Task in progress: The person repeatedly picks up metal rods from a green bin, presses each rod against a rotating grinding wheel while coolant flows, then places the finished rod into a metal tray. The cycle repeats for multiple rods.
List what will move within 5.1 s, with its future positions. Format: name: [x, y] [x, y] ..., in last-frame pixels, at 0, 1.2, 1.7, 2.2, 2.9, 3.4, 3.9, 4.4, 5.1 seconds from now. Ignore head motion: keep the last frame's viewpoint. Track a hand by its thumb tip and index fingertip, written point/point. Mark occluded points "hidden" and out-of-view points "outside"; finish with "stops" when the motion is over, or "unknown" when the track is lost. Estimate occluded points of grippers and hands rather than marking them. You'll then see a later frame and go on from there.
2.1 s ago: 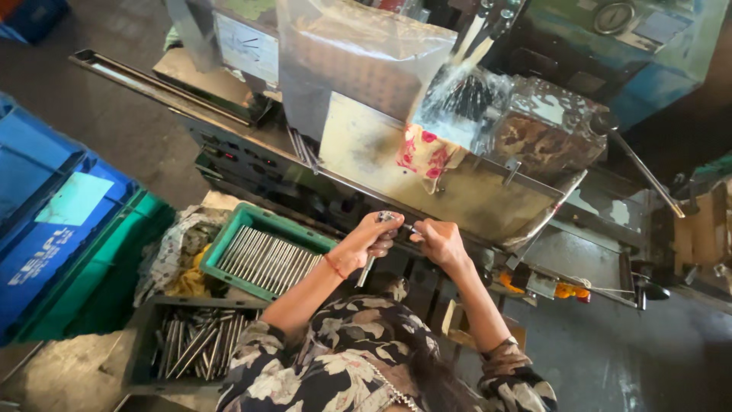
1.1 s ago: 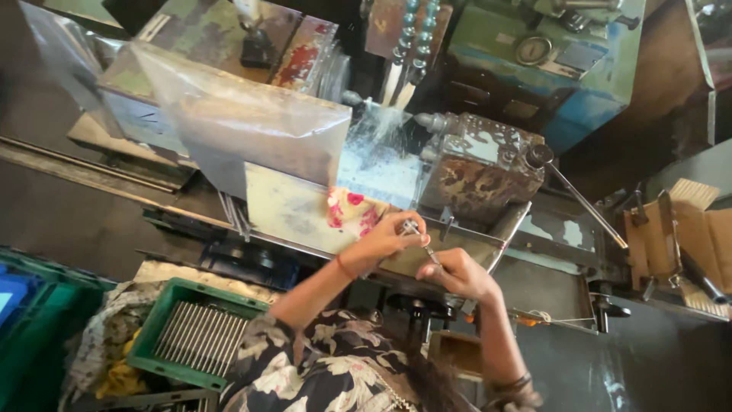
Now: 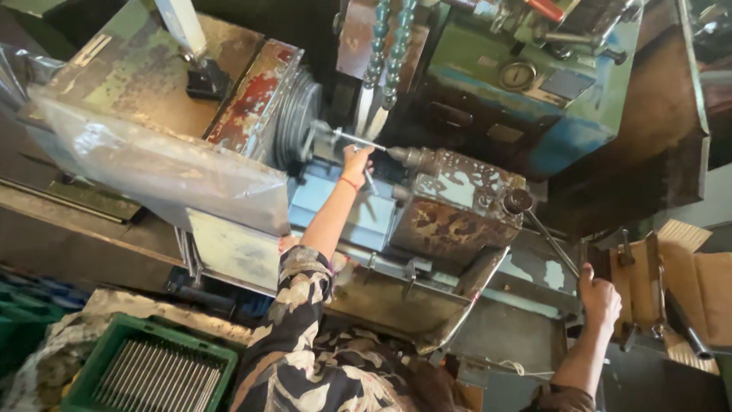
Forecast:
steel rod: [368, 176] [358, 142] [361, 139] [366, 139] [366, 139] hidden hidden hidden hidden
steel rod: [359, 141] [351, 142] [352, 141] [354, 133] [230, 298] [147, 379] outside outside outside
small metal driving dog clamp: [353, 150] [334, 129] [337, 128] [323, 122] [323, 122] hidden hidden hidden hidden
small metal driving dog clamp: [336, 135] [326, 133] [327, 133] [336, 120] [234, 292] [150, 367] outside outside [162, 410]
small metal wrench: hidden hidden hidden hidden hidden [215, 329] [181, 369] [133, 397] [243, 367]
long steel tailstock lever: [555, 244] [561, 241] [561, 245] [572, 249] stops
left hand: [377, 139]/[362, 134] [364, 131]/[340, 122] [364, 126]/[340, 120] [363, 115]/[355, 123] [264, 275]/[252, 288] [185, 326]/[184, 352] [144, 376]/[141, 407] [116, 374]/[125, 387] [184, 399]/[187, 387]
right hand: [583, 257]/[587, 277] [608, 257]/[596, 283] [598, 266]/[597, 282] [546, 364]/[529, 364] [480, 329]/[474, 330] [227, 319]/[222, 335] [171, 370]/[170, 371] [120, 403]/[122, 391] [238, 371]/[246, 359]

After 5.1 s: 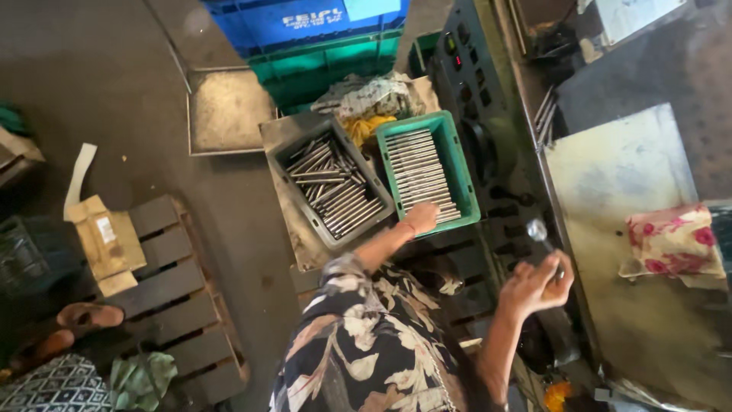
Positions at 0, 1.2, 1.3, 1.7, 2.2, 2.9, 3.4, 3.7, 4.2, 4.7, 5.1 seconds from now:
steel rod: hidden [467, 247] [475, 249] [494, 267] [496, 266] [488, 289] [485, 297] [486, 302] [437, 290] [453, 264] [509, 234]
small metal driving dog clamp: [536, 230] [499, 235] [504, 235] [497, 265] [527, 258] [532, 286] [529, 290] [525, 297] [474, 277] [487, 263] [547, 225]
small metal wrench: [554, 257] [516, 260] [517, 260] [504, 276] [533, 290] [531, 324] [531, 324] [519, 327] [480, 305] [496, 297] [602, 322]
left hand: [441, 214]/[446, 210] [491, 247]/[508, 226] [500, 247]/[513, 233] [498, 281]/[509, 263] [539, 279]/[533, 271] [539, 302]/[536, 298] [540, 308]/[530, 300] [534, 309]/[528, 307] [485, 284]/[473, 283] [496, 274]/[487, 270] [557, 234]/[546, 230]
right hand: [555, 257]/[555, 254] [517, 264]/[516, 255] [520, 266]/[521, 258] [521, 273]/[502, 278] [531, 286]/[540, 283] [517, 325]/[499, 320] [525, 322]/[500, 329] [507, 326]/[494, 335] [476, 297]/[477, 313] [492, 301]/[499, 313] [597, 313]/[595, 309]

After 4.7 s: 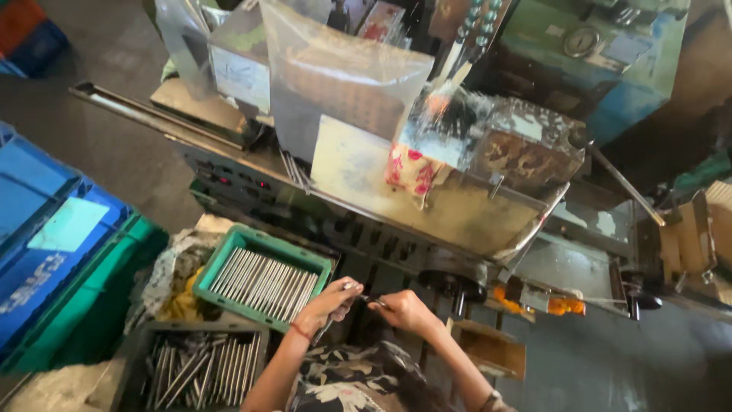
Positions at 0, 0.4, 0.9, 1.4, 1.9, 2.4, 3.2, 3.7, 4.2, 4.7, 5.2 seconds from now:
steel rod: hidden hidden hidden hidden hidden hidden [454, 92] [462, 86] [439, 84] [442, 81] [457, 67]
steel rod: [331, 314] [340, 257] [440, 154] [452, 111] [448, 111] [450, 112] [453, 107] [464, 88] [444, 87] stops
small metal driving dog clamp: hidden hidden hidden hidden hidden hidden [436, 77] [446, 70] [423, 77] [425, 76] [452, 61]
small metal driving dog clamp: [348, 287] [351, 228] [452, 131] [439, 91] hidden hidden [442, 88] [450, 76] [425, 81] stops
small metal wrench: [373, 301] [434, 243] hidden hidden hidden hidden hidden hidden hidden hidden hidden
long steel tailstock lever: [626, 184] [626, 184] [626, 184] [617, 171] [615, 170] [615, 172] [617, 175] [617, 173] [616, 174] [619, 171] [625, 181]
left hand: [360, 287]/[354, 291] [363, 224]/[356, 229] [470, 131]/[466, 134] [458, 73]/[452, 76] [452, 73]/[447, 75] [455, 76]/[450, 73] [461, 69]/[453, 71] [470, 70]/[456, 66] [451, 70]/[431, 67] [452, 66]/[430, 64] [471, 68]/[465, 76]
right hand: [373, 306]/[386, 308] [426, 241]/[425, 240] [592, 179]/[587, 174] [652, 172]/[648, 197] [663, 177]/[653, 200] [661, 179]/[650, 201] [664, 178]/[656, 202] [667, 176]/[658, 196] [668, 175]/[655, 200] [654, 179]/[658, 191] [543, 276]/[534, 281]

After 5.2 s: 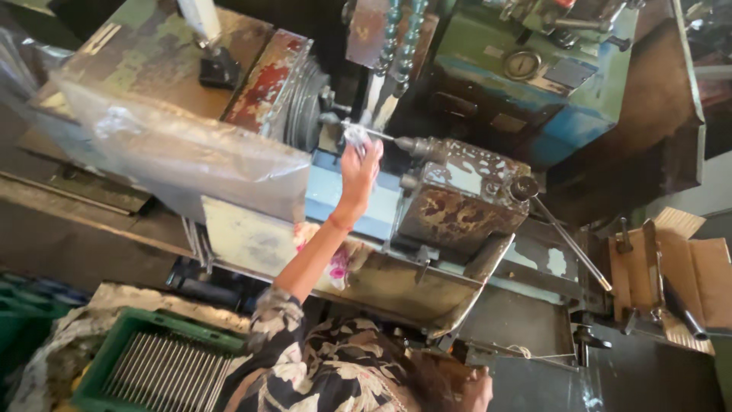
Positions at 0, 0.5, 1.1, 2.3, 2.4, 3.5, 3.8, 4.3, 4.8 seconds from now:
steel rod: [359, 142] [239, 289] [210, 351] [208, 369] [230, 377] [177, 392] [193, 369] outside outside
small metal driving dog clamp: [352, 134] [238, 286] [176, 359] [159, 397] [185, 403] [129, 388] [184, 377] outside outside
small metal wrench: hidden hidden hidden hidden hidden hidden hidden [201, 407] outside
metal snap gauge: [426, 257] [426, 257] [321, 323] [242, 401] [232, 393] [425, 276] [416, 274] stops
left hand: [376, 143]/[371, 152] [256, 278]/[251, 291] [162, 344]/[167, 333] [145, 377]/[149, 390] [164, 382]/[166, 397] [146, 367]/[153, 364] [204, 371]/[199, 374] [176, 406]/outside [146, 406]/outside
right hand: [483, 352]/[474, 357] [471, 289]/[473, 287] [293, 340]/[294, 342] outside outside/[230, 408] [407, 278]/[422, 281] [370, 303]/[370, 296] [211, 399]/[209, 408] outside/[167, 411]

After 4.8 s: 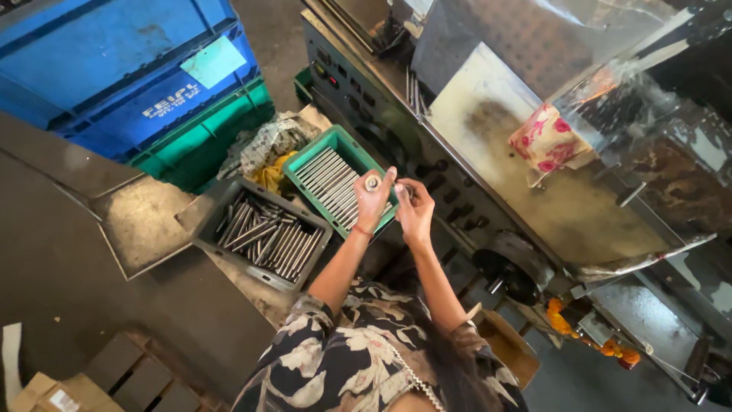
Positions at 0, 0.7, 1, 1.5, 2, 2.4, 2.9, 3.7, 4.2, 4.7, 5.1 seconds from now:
steel rod: [372, 185] [373, 213] [371, 218] [371, 218] hidden hidden hidden hidden hidden hidden hidden
steel rod: hidden hidden hidden [298, 221] [442, 227] [498, 256] [581, 298] [581, 294] [490, 261] [478, 214] [579, 179]
small metal driving dog clamp: [374, 183] [467, 179] [482, 226] [453, 233] [452, 219] [517, 241] [571, 293] [592, 293] [521, 235] [509, 192] [624, 157]
small metal wrench: [406, 190] [492, 201] [501, 244] [470, 250] [474, 235] [537, 266] [574, 298] [590, 314] [539, 271] [522, 224] [654, 200]
left hand: [393, 168]/[381, 188] [380, 208]/[381, 195] [315, 202]/[316, 203] [311, 215]/[299, 207] [456, 234]/[459, 210] [522, 252]/[526, 238] [591, 314]/[595, 296] [614, 313]/[601, 302] [536, 245]/[529, 243] [528, 199]/[516, 199] [635, 160]/[626, 160]
right hand: [398, 184]/[399, 182] [492, 198]/[492, 195] [501, 241]/[500, 240] [468, 249]/[470, 245] [475, 235]/[473, 228] [537, 267]/[541, 262] [590, 298]/[573, 312] [593, 319]/[592, 309] [529, 274]/[518, 278] [519, 220]/[498, 232] [660, 210]/[663, 217]

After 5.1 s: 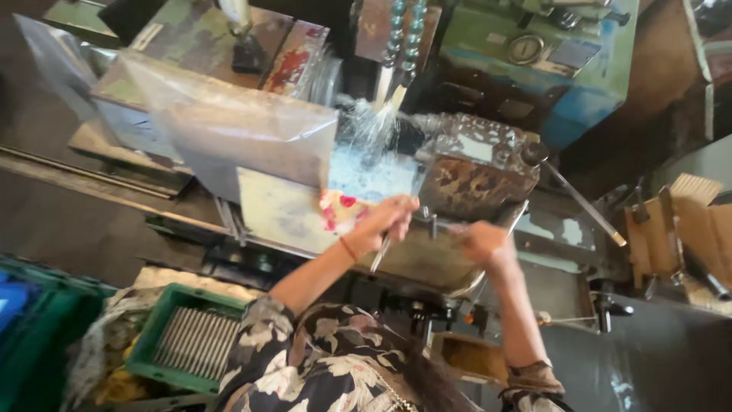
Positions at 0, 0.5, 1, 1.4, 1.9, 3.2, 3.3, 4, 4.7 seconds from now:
steel rod: hidden [390, 105] [387, 120] [396, 110] [378, 109] [371, 113] [367, 102] [262, 274] [235, 310]
steel rod: [385, 243] [392, 141] [393, 140] [404, 115] [385, 112] stops
small metal driving dog clamp: [406, 206] [382, 111] [382, 109] [389, 95] [367, 99] [364, 101] [356, 99] [356, 99] hidden
small metal driving dog clamp: hidden [367, 100] [373, 99] [376, 91] [355, 100] [353, 106] [361, 99] [255, 250] [237, 305]
small metal wrench: [451, 228] hidden hidden hidden hidden hidden hidden hidden [263, 306]
left hand: [416, 204]/[410, 208] [398, 102]/[392, 98] [397, 103]/[388, 99] [409, 96]/[391, 89] [388, 95]/[366, 90] [382, 89]/[363, 91] [378, 79]/[362, 82] [274, 243]/[270, 253] [250, 289]/[244, 312]
right hand: [460, 233]/[464, 239] [616, 198]/[615, 221] [622, 207]/[619, 222] [630, 204]/[621, 216] [630, 202]/[624, 213] [598, 237]/[620, 235] [589, 279]/[583, 281] [505, 324]/[497, 315] [267, 297]/[267, 311]

